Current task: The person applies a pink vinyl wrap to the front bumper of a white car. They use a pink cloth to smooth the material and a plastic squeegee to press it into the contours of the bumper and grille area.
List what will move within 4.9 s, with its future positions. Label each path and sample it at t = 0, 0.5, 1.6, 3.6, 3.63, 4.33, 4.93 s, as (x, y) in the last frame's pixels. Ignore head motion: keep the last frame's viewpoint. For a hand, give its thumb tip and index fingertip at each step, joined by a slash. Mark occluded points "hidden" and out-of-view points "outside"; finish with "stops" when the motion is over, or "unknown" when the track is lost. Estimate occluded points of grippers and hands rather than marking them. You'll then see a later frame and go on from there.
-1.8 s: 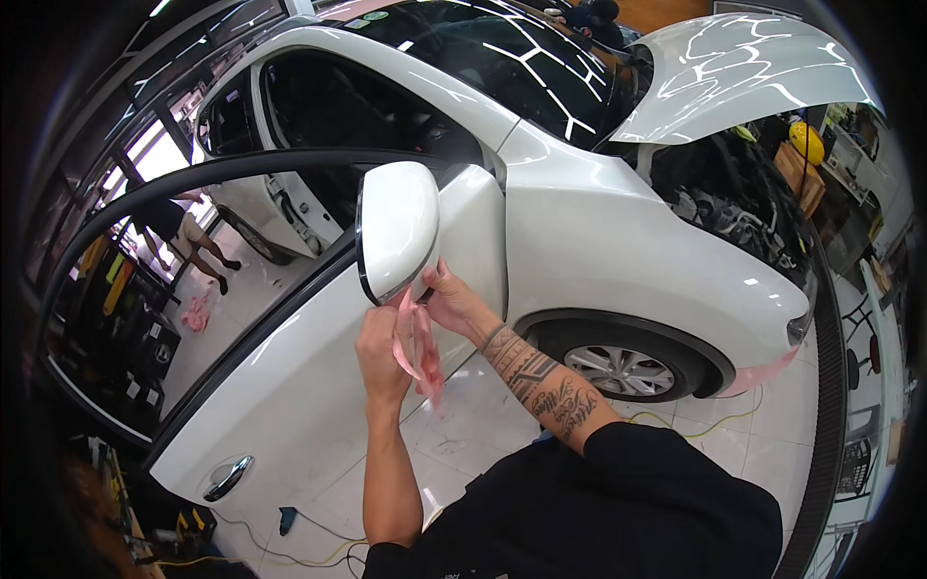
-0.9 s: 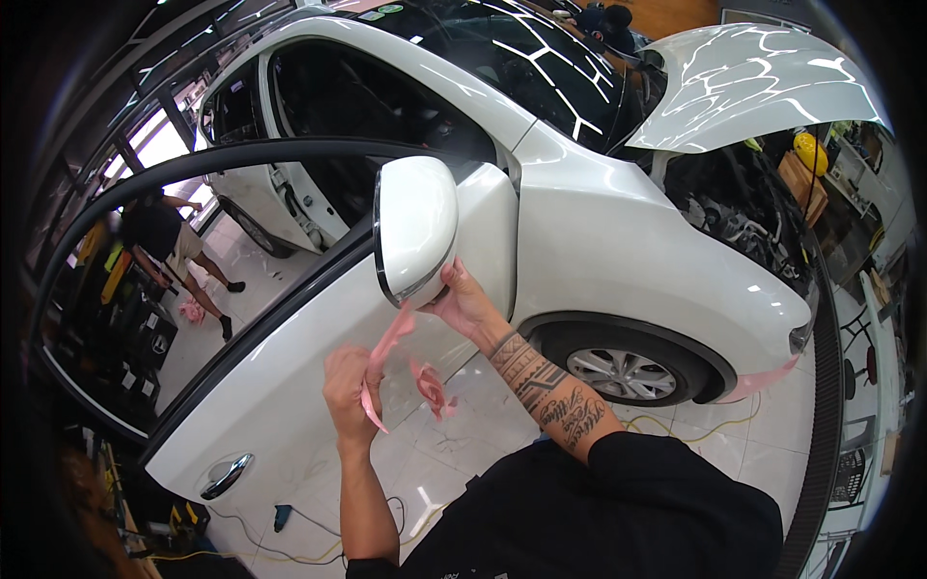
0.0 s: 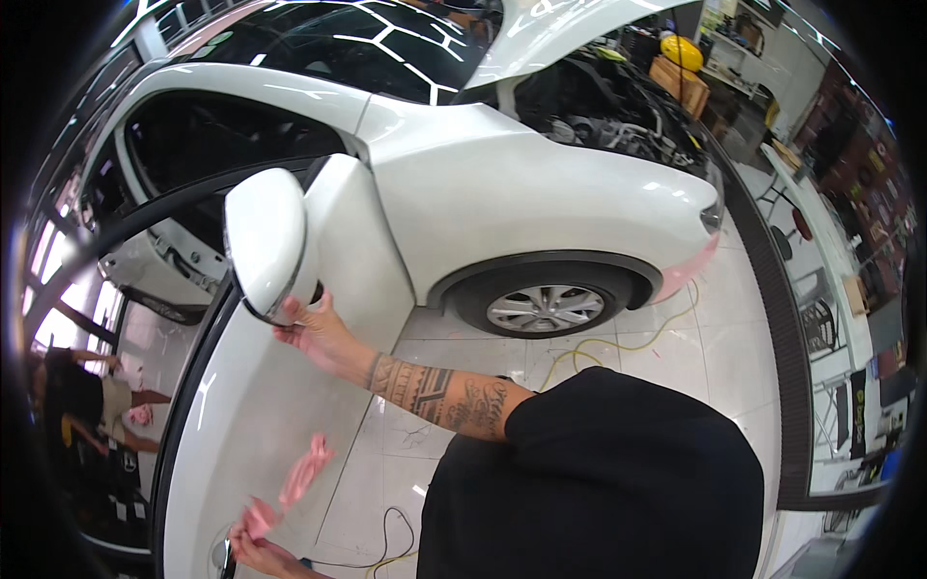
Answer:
long pink vinyl strip: (294, 482) (421, 554) (556, 570) hidden hidden hidden (687, 355)
small pink vinyl scrap: hidden (348, 334) hidden (777, 426) (776, 428) hidden hidden
left hand: (234, 534)/(244, 528) (360, 546)/(380, 558) outside (771, 331)/(762, 327) (774, 327)/(766, 323) (765, 236)/(760, 236) (733, 188)/(729, 191)
right hand: (290, 297)/(305, 280) (341, 315)/(335, 326) (770, 183)/(700, 124) (791, 397)/(789, 399) (789, 394)/(786, 396) (775, 340)/(772, 343) (751, 188)/(749, 191)

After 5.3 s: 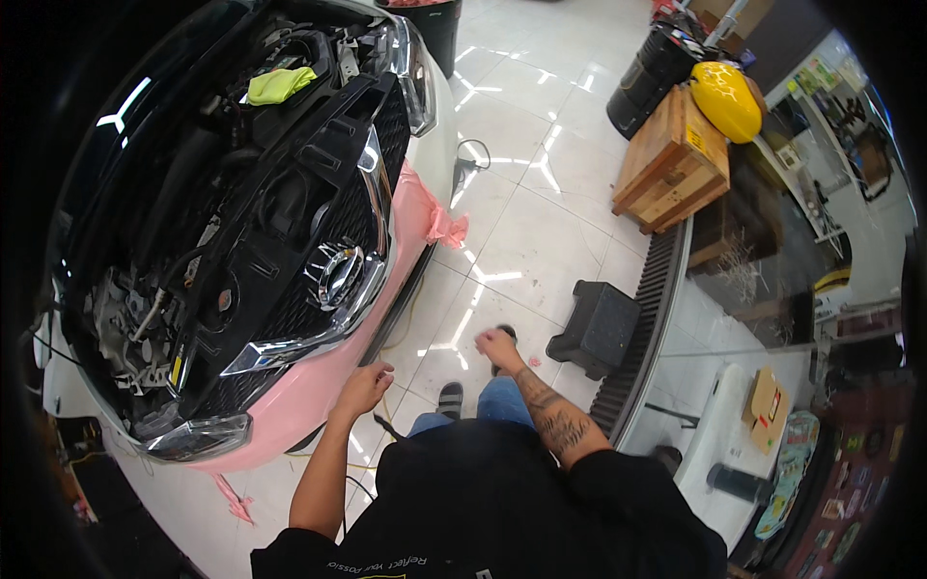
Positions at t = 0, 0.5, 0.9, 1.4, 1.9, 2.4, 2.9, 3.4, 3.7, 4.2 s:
left hand: (390, 378)/(389, 372) (398, 274)/(396, 270) (376, 157)/(376, 153) (392, 136)/(391, 127) (380, 127)/(353, 122) (356, 141)/(329, 139) (446, 83)/(433, 78) (612, 22)/(612, 22) (669, 30)/(668, 31) (712, 59)/(718, 58)
right hand: (478, 339)/(479, 343) (410, 184)/(423, 181) (399, 193)/(414, 196) (413, 192)/(419, 197) (548, 191)/(551, 196) (578, 162)/(578, 170) (618, 125)/(618, 133) (652, 66)/(649, 69) (676, 48)/(674, 51) (687, 48)/(686, 51)

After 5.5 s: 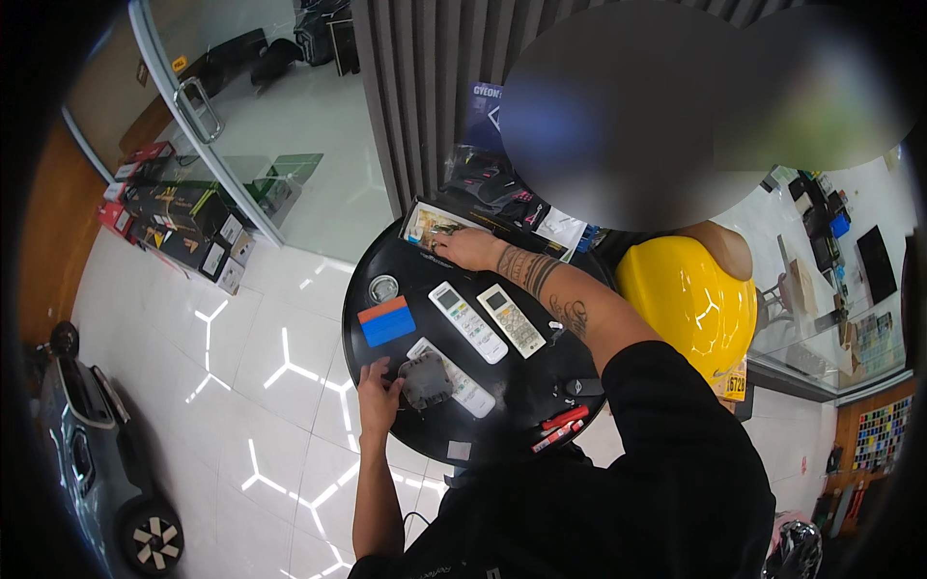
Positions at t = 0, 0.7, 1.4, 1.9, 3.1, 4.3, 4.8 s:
handful of black plastic clips: hidden hidden (576, 361) (622, 346) hidden (840, 469) (844, 480)
left hand: (399, 382)/(387, 360) (411, 282)/(410, 268) (426, 245)/(437, 241) (482, 262)/(480, 266) (763, 501)/(761, 509) (839, 465)/(839, 470) (845, 482)/(843, 485)
right hand: (451, 255)/(445, 250) (457, 259)/(452, 259) (584, 351)/(571, 350) (643, 327)/(612, 323) (762, 509)/(769, 504) (842, 472)/(843, 473) (847, 482)/(849, 483)

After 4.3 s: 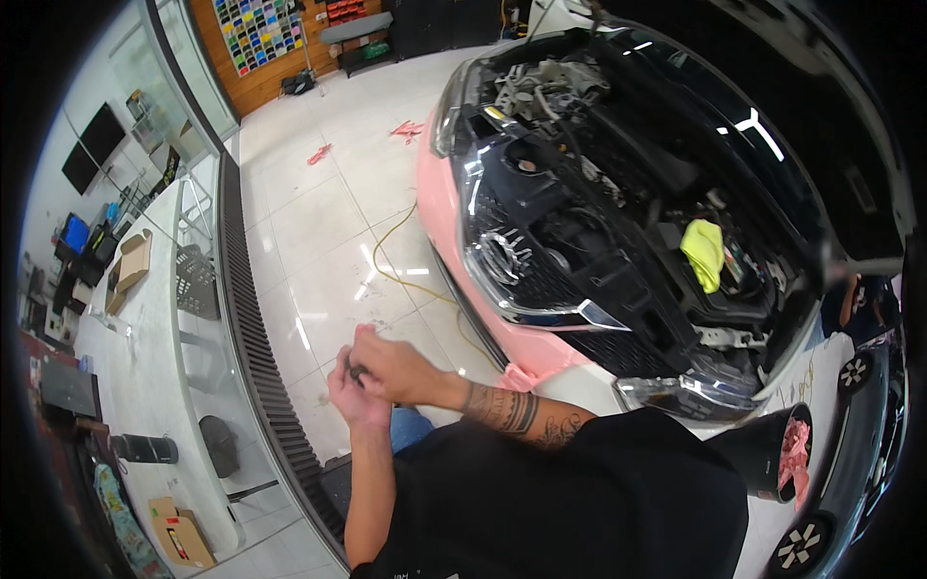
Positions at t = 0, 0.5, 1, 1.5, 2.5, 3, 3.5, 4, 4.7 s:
handful of black plastic clips: (356, 372) (342, 215) hidden hidden hidden hidden hidden (488, 146) (488, 139)
black push clip: hidden hidden hidden (483, 160) (520, 142) (518, 146) (519, 150) hidden hidden
left hand: (340, 356)/(353, 346) (345, 201)/(355, 201) (411, 177)/(413, 182) (479, 160)/(480, 163) (511, 149)/(502, 151) (510, 149)/(501, 151) (512, 150)/(500, 152) (500, 137)/(502, 148) (502, 129)/(511, 141)
right hand: (366, 374)/(361, 360) (345, 206)/(345, 189) (416, 178)/(420, 176) (481, 161)/(485, 161) (521, 144)/(524, 142) (519, 145)/(521, 147) (520, 148)/(534, 150) (526, 129)/(534, 136) (490, 129)/(497, 127)

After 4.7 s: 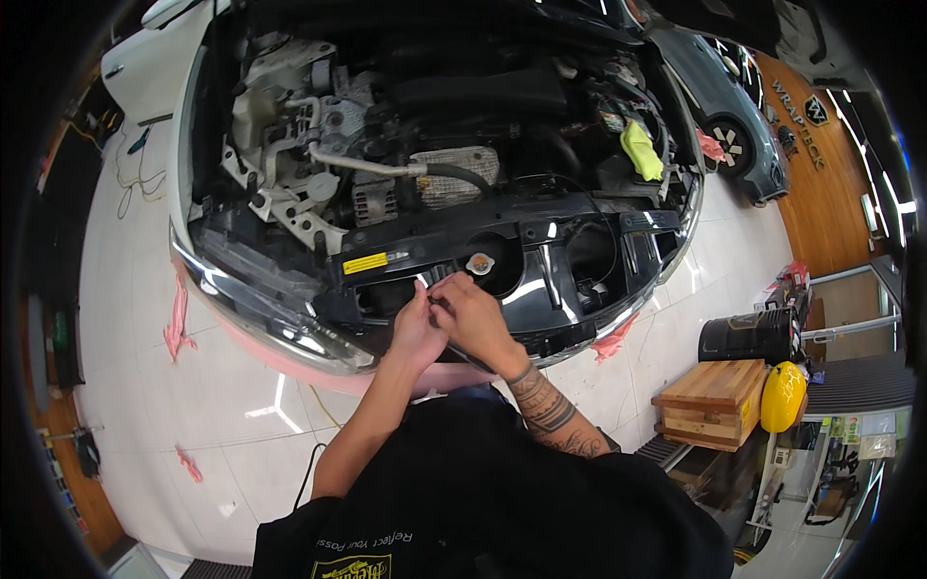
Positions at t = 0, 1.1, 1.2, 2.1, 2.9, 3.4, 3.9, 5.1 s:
handful of black plastic clips: (433, 313) hidden hidden hidden hidden hidden hidden (611, 310)
black push clip: hidden (531, 265) (536, 239) (517, 233) (518, 236) (523, 236) (522, 237) hidden
left hand: (416, 280)/(453, 278) (517, 261)/(524, 268) (507, 252)/(505, 260) (515, 254)/(506, 265) (517, 253)/(509, 265) (517, 252)/(510, 264) (512, 244)/(504, 256) (608, 284)/(613, 278)
right hand: (439, 309)/(439, 295) (545, 261)/(542, 253) (541, 240)/(537, 233) (516, 231)/(521, 226) (526, 241)/(525, 237) (525, 238)/(523, 232) (524, 233)/(527, 215) (633, 295)/(628, 286)

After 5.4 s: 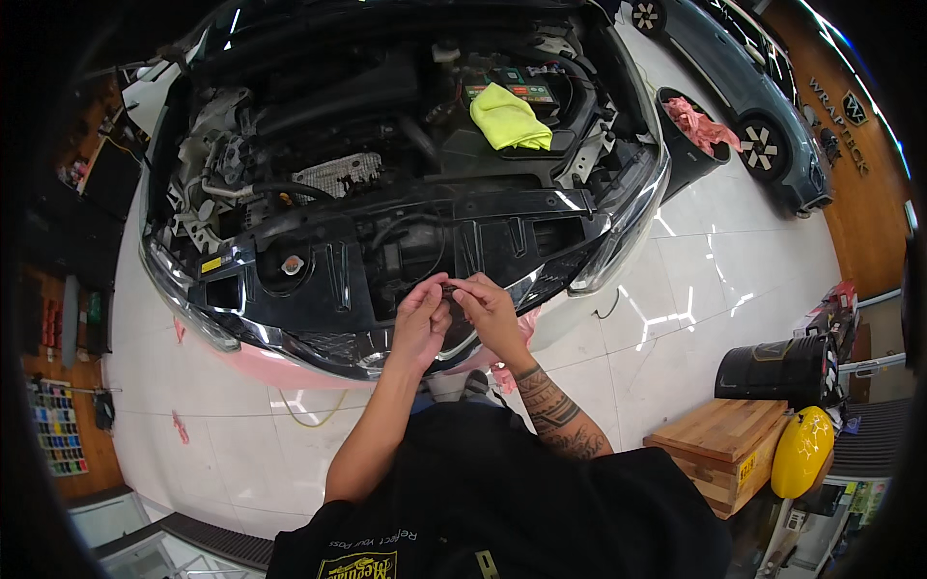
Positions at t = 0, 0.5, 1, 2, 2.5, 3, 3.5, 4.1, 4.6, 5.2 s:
black push clip: (448, 287) (464, 283) (476, 258) (473, 205) stops
left hand: (431, 287)/(443, 279) (455, 276)/(458, 281) (467, 256)/(472, 257) (457, 203)/(455, 207) (468, 221)/(452, 233) (466, 225)/(454, 230) (472, 223)/(457, 234) (469, 222)/(454, 232) (468, 223)/(455, 233) (431, 202)/(442, 214)
right hand: (455, 296)/(447, 284) (466, 296)/(467, 275) (482, 266)/(481, 251) (476, 203)/(472, 203) (479, 210)/(477, 206) (473, 216)/(474, 212) (475, 214)/(471, 208) (476, 213)/(473, 210) (474, 208)/(478, 207) (490, 195)/(495, 195)

